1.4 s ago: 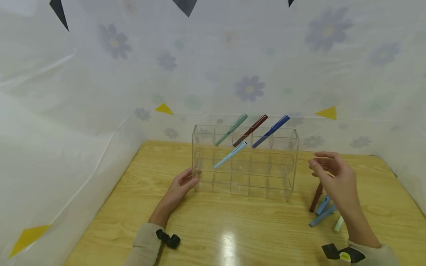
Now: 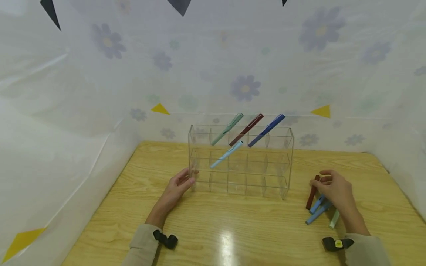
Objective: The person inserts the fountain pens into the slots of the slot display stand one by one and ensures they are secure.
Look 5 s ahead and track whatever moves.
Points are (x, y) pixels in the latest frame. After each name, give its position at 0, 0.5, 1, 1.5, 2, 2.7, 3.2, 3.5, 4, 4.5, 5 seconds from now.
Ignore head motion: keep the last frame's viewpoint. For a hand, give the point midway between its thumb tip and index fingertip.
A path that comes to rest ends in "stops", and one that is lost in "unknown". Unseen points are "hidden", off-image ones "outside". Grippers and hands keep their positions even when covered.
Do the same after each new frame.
dark brown fountain pen: (312, 193) (313, 193) (317, 194) (320, 184) (326, 177) (321, 173) (312, 168) (306, 159) (290, 148) (272, 144) (258, 150)
gray-blue fountain pen: (319, 212) (319, 215) (329, 221) (334, 217) stops
medium blue fountain pen: (318, 203) (319, 207) (325, 211) (328, 205) stops
right hand: (318, 177) (315, 180) (317, 179) (321, 168) (327, 158) (327, 154) (325, 152) (323, 145) (308, 135) (290, 134) (274, 138)

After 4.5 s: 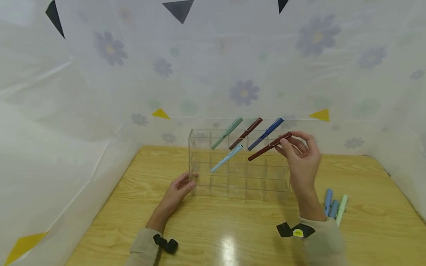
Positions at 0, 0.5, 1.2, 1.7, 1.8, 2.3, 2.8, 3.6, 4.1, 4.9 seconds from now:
dark brown fountain pen: (270, 146) (257, 153) (244, 157) stops
right hand: (288, 136) (273, 141) (259, 145) (259, 146) (259, 147) (262, 147) (282, 145) (331, 164) (338, 172) (347, 194)

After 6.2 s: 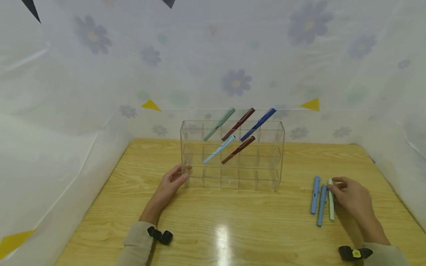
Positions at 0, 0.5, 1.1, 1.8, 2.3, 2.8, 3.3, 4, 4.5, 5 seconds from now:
pale green fountain pen: (331, 200) (334, 203) (335, 190) (334, 169) (324, 147) (309, 153) (298, 145) (300, 136) (272, 141) (260, 145)
right hand: (333, 182) (332, 185) (336, 170) (326, 152) (321, 143) (308, 136) (308, 130) (324, 126) (291, 133) (277, 135)

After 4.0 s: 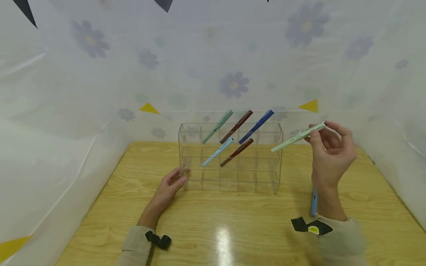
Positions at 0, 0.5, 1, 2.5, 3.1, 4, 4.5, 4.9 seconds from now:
pale green fountain pen: (298, 137) (270, 143) (258, 147) (257, 152) stops
right hand: (322, 127) (289, 134) (275, 137) (274, 142) (299, 146) (327, 178) (326, 187) (324, 192)

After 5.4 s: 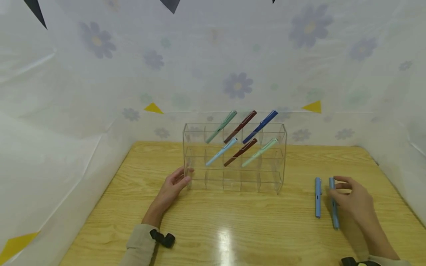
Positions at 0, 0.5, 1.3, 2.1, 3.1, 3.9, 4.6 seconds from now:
gray-blue fountain pen: (334, 203) (336, 191) (326, 168) (300, 159) (255, 156) (234, 166) (222, 175)
right hand: (333, 183) (333, 168) (327, 147) (306, 139) (272, 147) (248, 158) (234, 168)

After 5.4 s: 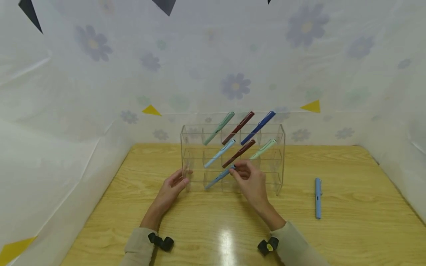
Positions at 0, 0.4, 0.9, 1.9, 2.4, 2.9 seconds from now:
right hand: (234, 169) (236, 169) (247, 163) (299, 162) (314, 165) (323, 173)

